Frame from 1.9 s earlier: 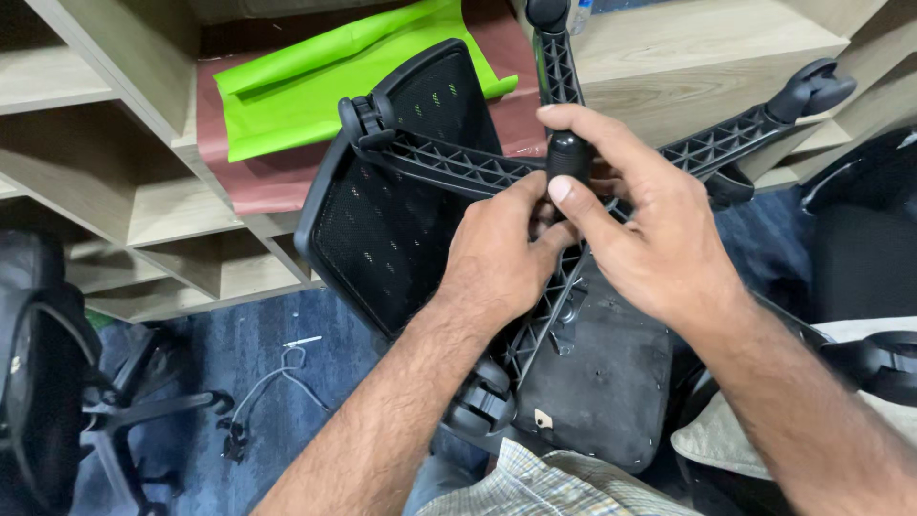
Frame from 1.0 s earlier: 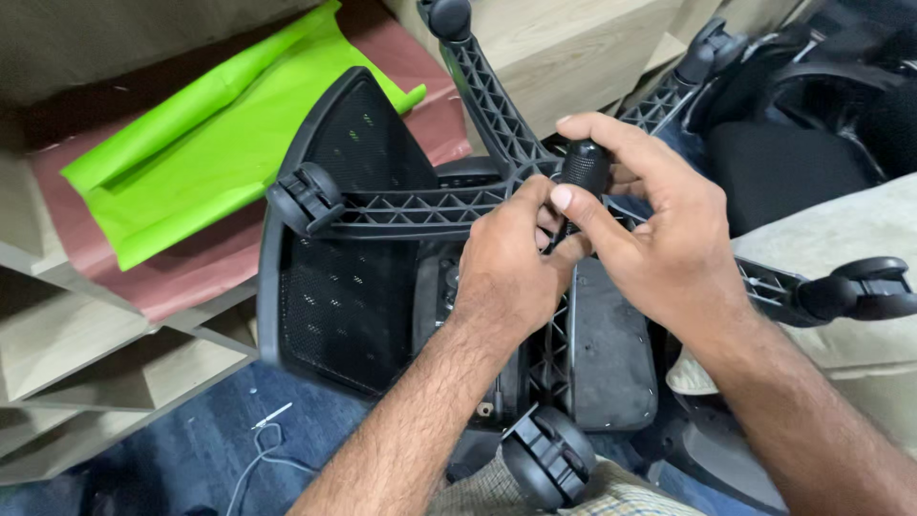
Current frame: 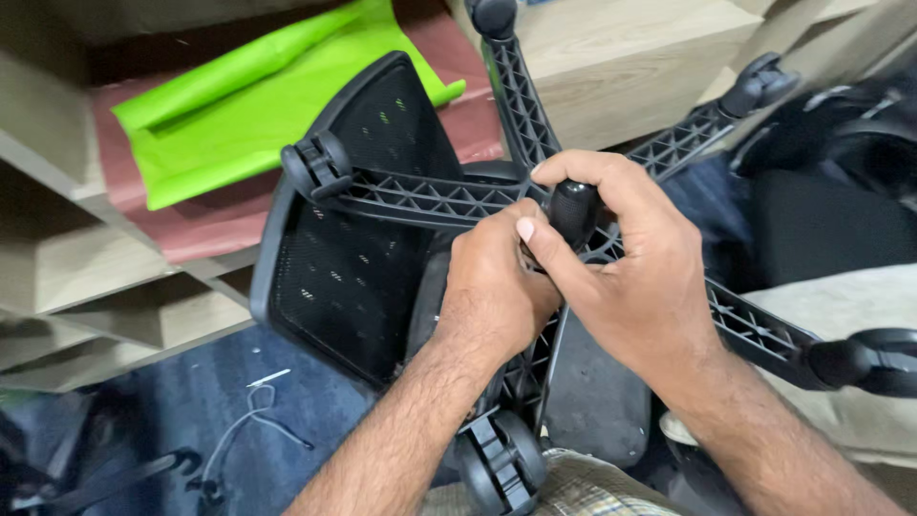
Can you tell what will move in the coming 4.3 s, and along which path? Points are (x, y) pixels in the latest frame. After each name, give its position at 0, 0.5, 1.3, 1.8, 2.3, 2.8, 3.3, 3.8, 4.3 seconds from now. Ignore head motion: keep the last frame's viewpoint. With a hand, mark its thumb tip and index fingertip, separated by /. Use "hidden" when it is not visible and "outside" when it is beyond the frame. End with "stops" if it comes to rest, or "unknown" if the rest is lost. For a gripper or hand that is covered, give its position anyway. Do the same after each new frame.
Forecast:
black-handled screwdriver: (570, 218) (591, 195) (587, 191) (595, 200) (602, 206) (626, 201) (655, 190) (620, 196) (618, 194)
left hand: (552, 276)/(545, 247) (579, 258)/(570, 196) (590, 246)/(557, 216) (587, 267)/(575, 218) (554, 312)/(564, 242) (536, 331)/(539, 272) (535, 353)/(518, 288) (544, 352)/(530, 294) (563, 364)/(544, 299)
right hand: (536, 224)/(549, 172) (575, 201)/(572, 155) (568, 204)/(581, 144) (564, 214)/(585, 132) (584, 237)/(613, 136) (598, 232)/(643, 137) (624, 221)/(684, 126) (588, 226)/(639, 130) (593, 221)/(642, 129)

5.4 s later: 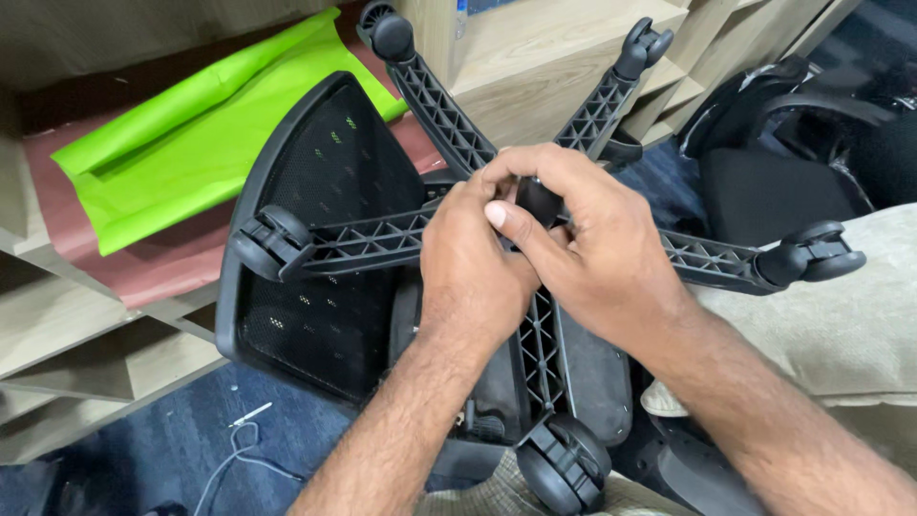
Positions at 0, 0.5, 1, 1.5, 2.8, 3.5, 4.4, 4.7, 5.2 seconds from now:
black-handled screwdriver: (537, 204) (538, 185) (538, 178) (529, 175) (518, 198) (510, 202) (504, 197) (495, 211) (498, 209)
left hand: (560, 228)/(513, 173) (571, 209)/(524, 171) (538, 225)/(525, 185) (535, 205)/(508, 191) (509, 251)/(493, 228) (526, 262)/(488, 223) (504, 259)/(492, 222) (499, 264)/(478, 218) (507, 273)/(487, 222)
right hand: (497, 210)/(497, 169) (522, 201)/(514, 136) (537, 194)/(529, 125) (547, 183)/(522, 111) (489, 228)/(503, 139) (479, 215)/(480, 156) (478, 224)/(469, 147) (466, 231)/(464, 165) (461, 226)/(457, 161)

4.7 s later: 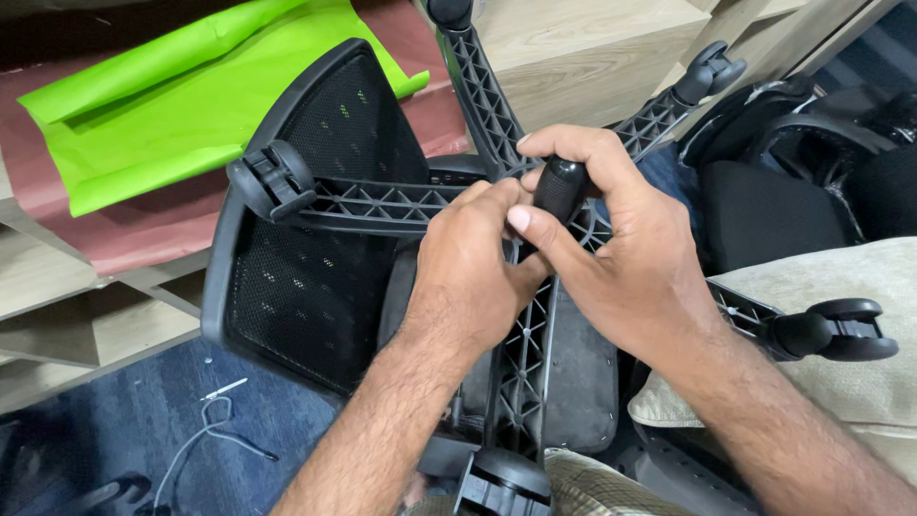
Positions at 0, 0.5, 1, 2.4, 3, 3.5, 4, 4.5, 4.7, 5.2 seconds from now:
black-handled screwdriver: (555, 198) (558, 195) (564, 188) (600, 171) (671, 130) (654, 170) (624, 169) (645, 168) (658, 165) (643, 183)
black five-star chair base with casters: (533, 204) (533, 204) (533, 204) (533, 204) (562, 188) (550, 180) stops
left hand: (546, 254)/(529, 203) (551, 264)/(537, 208) (564, 257)/(529, 224) (567, 255)/(561, 196) (638, 291)/(615, 143) (633, 274)/(608, 180) (623, 239)/(579, 186) (628, 234)/(600, 175) (623, 233)/(602, 185) (623, 241)/(595, 215)
right hand: (525, 216)/(535, 145) (521, 210)/(529, 139) (532, 209)/(541, 125) (594, 199)/(606, 107) (646, 156)/(680, 81) (640, 195)/(654, 113) (615, 175)/(612, 126) (632, 182)/(643, 136) (632, 171)/(651, 139) (643, 206)/(649, 133)

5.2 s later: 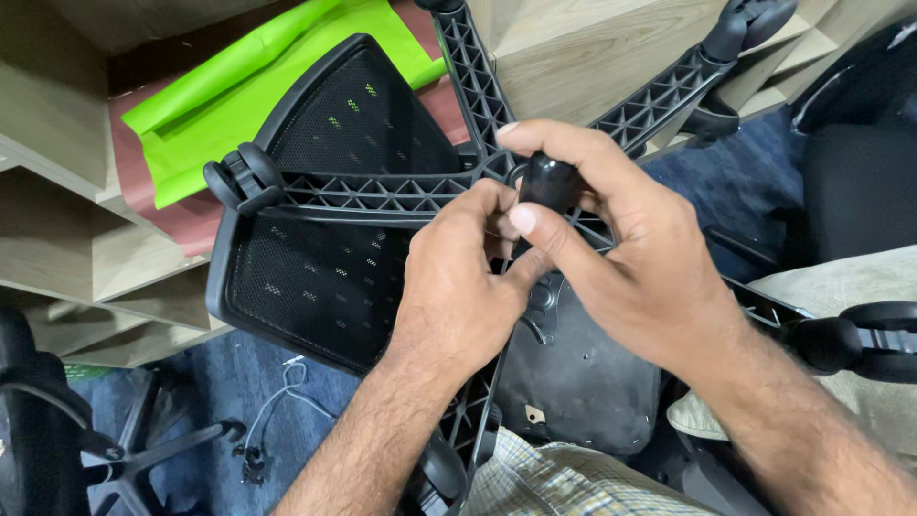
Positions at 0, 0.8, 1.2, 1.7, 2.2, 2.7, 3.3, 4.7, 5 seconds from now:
black-handled screwdriver: (546, 189) (528, 216) (515, 217) (519, 202) (510, 211) (475, 225) (469, 216) (471, 223) (472, 233)
left hand: (545, 252)/(516, 224) (528, 264)/(524, 216) (515, 271)/(511, 241) (524, 265)/(507, 222) (523, 261)/(500, 232) (487, 267)/(470, 237) (480, 250)/(463, 223) (482, 267)/(469, 237) (497, 254)/(477, 226)
right hand: (523, 220)/(517, 138) (511, 254)/(499, 166) (479, 248)/(478, 180) (511, 232)/(498, 134) (505, 235)/(477, 150) (477, 257)/(452, 173) (475, 248)/(447, 172) (508, 240)/(466, 167) (490, 254)/(447, 180)

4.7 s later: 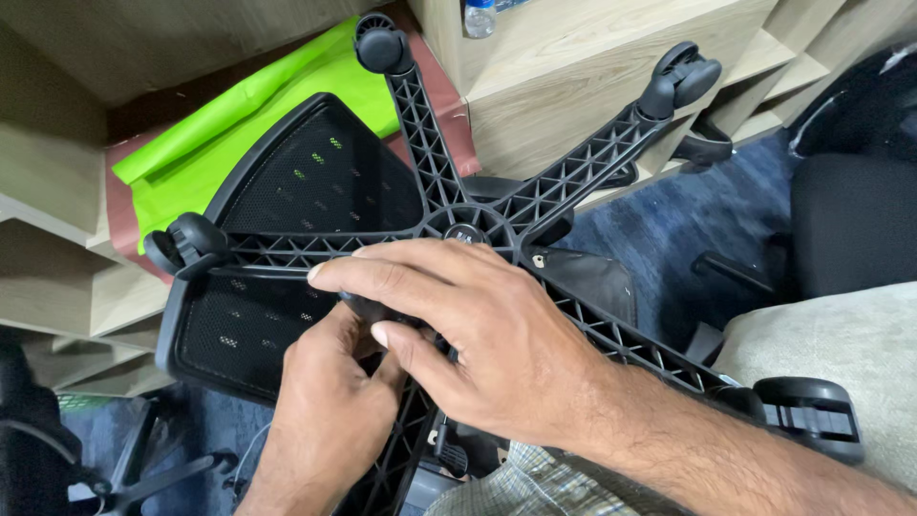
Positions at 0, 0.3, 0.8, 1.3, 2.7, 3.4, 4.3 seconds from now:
black-handled screwdriver: (372, 307) (372, 318) (378, 307) (382, 305) (400, 277) (431, 272) (404, 270)
left hand: (402, 340)/(394, 307) (414, 329)/(400, 297) (409, 335)/(405, 308) (418, 339)/(402, 288) (435, 316)/(412, 272) (437, 337)/(443, 299) (415, 323)/(402, 296)
right hand: (386, 338)/(329, 276) (367, 353)/(314, 286) (379, 337)/(329, 272) (364, 324)/(312, 256) (393, 304)/(366, 228) (394, 301)/(381, 214) (383, 310)/(371, 208)

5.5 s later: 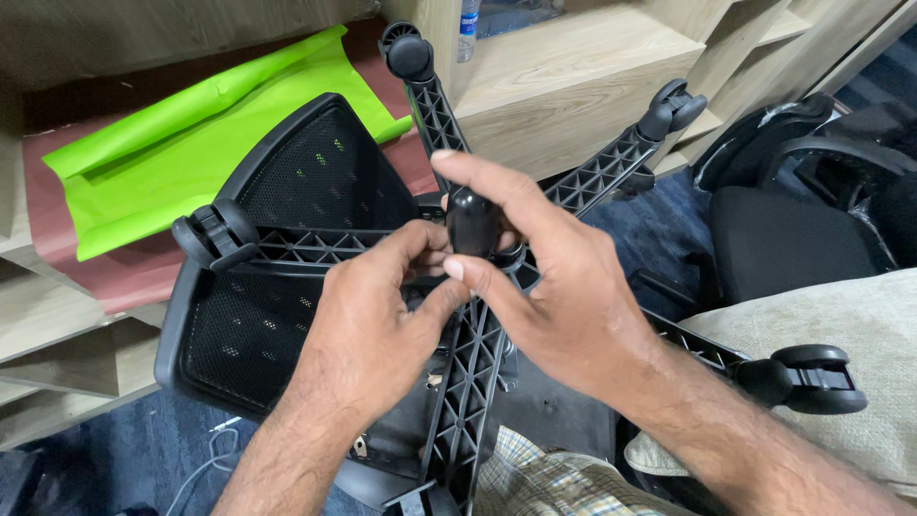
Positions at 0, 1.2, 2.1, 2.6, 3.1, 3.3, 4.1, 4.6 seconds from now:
black-handled screwdriver: (471, 226) (448, 229) (458, 264) (472, 258) (484, 239) (474, 236) (501, 221) (489, 232)
left hand: (464, 283)/(446, 250) (456, 296)/(439, 275) (462, 325)/(453, 273) (466, 308)/(464, 273) (482, 302)/(474, 270) (476, 293)/(469, 264) (494, 282)/(486, 250) (498, 288)/(474, 262)
right hand: (463, 266)/(451, 158) (415, 252)/(413, 197) (420, 285)/(406, 244) (450, 291)/(430, 218) (467, 272)/(453, 192) (462, 277)/(446, 190) (490, 267)/(499, 163) (482, 256)/(477, 174)

